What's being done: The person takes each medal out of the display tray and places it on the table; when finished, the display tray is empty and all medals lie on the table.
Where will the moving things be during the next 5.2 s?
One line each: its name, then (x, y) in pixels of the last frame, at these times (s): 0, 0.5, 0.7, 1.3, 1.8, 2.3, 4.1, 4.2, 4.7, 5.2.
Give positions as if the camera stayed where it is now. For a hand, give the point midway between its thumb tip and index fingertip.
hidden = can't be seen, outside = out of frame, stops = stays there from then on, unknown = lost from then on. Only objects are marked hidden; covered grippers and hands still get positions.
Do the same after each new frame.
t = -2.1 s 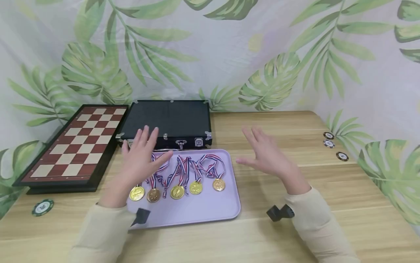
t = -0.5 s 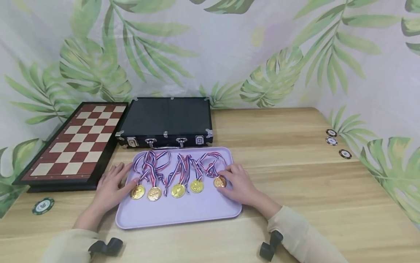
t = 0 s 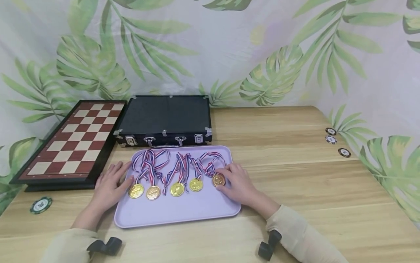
bronze medal with striped ribbon: (219, 180) (221, 179) (227, 169) (262, 134) (263, 121) (249, 108) (249, 161) stops
right hand: (209, 178) (210, 177) (217, 167) (252, 132) (252, 119) (240, 108) (239, 159) (239, 159) (228, 154) (190, 181)

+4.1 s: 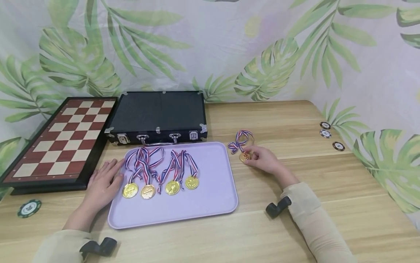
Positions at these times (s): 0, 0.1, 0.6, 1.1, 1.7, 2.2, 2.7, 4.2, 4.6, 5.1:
gold medal with striped ribbon: (192, 183) (192, 183) (192, 183) (192, 183) (193, 183) (198, 176) (230, 149) (270, 98) (262, 122) (256, 148)
right hand: (235, 156) (235, 155) (224, 151) (186, 179) (184, 181) (187, 173) (221, 148) (260, 98) (255, 121) (247, 146)

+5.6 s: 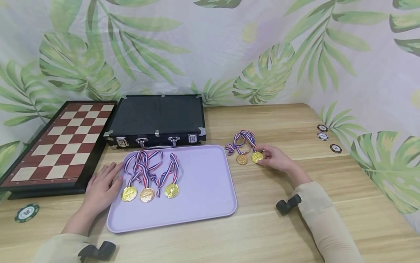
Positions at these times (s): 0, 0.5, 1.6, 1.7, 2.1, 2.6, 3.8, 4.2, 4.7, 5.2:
gold medal with striped ribbon: (171, 191) (171, 191) (171, 191) (171, 191) (172, 191) (174, 191) (212, 171) (245, 147) (286, 126) (291, 107)
right hand: (248, 156) (249, 155) (164, 187) (164, 188) (164, 190) (165, 191) (202, 169) (235, 146) (276, 125) (280, 106)

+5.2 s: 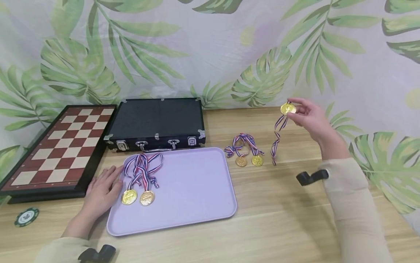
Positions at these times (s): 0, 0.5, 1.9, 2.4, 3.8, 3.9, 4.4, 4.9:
gold medal with striped ribbon: (288, 109) (272, 113) (272, 158) stops
right hand: (278, 108) (263, 113) (262, 157) (262, 156) (137, 194) (138, 195) stops

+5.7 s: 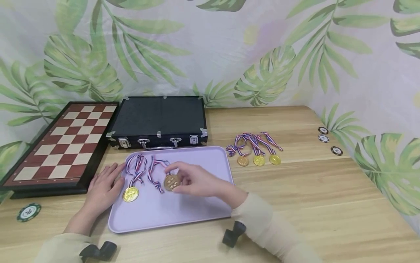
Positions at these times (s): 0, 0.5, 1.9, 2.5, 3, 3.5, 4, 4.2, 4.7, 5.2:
bronze medal with striped ribbon: (172, 183) (230, 150) (304, 85) (291, 119) (289, 151) (289, 158) (289, 160) stops
right hand: (162, 181) (221, 149) (293, 84) (280, 117) (279, 149) (278, 156) (280, 158) (279, 157) (235, 151) (163, 172)

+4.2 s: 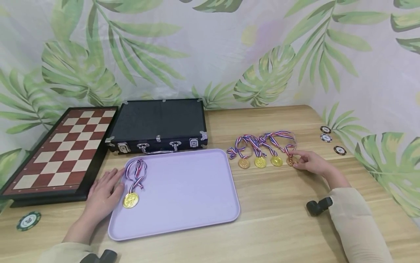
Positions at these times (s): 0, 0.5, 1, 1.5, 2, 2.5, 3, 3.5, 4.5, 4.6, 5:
gold medal with striped ribbon: (131, 200) (131, 200) (131, 200) (131, 200) (129, 200) (134, 200) (150, 201) (181, 184) (308, 106) (310, 104) (320, 106)
right hand: (281, 158) (236, 154) (162, 177) (126, 201) (118, 201) (123, 199) (141, 202) (171, 181) (296, 105) (298, 102) (309, 105)

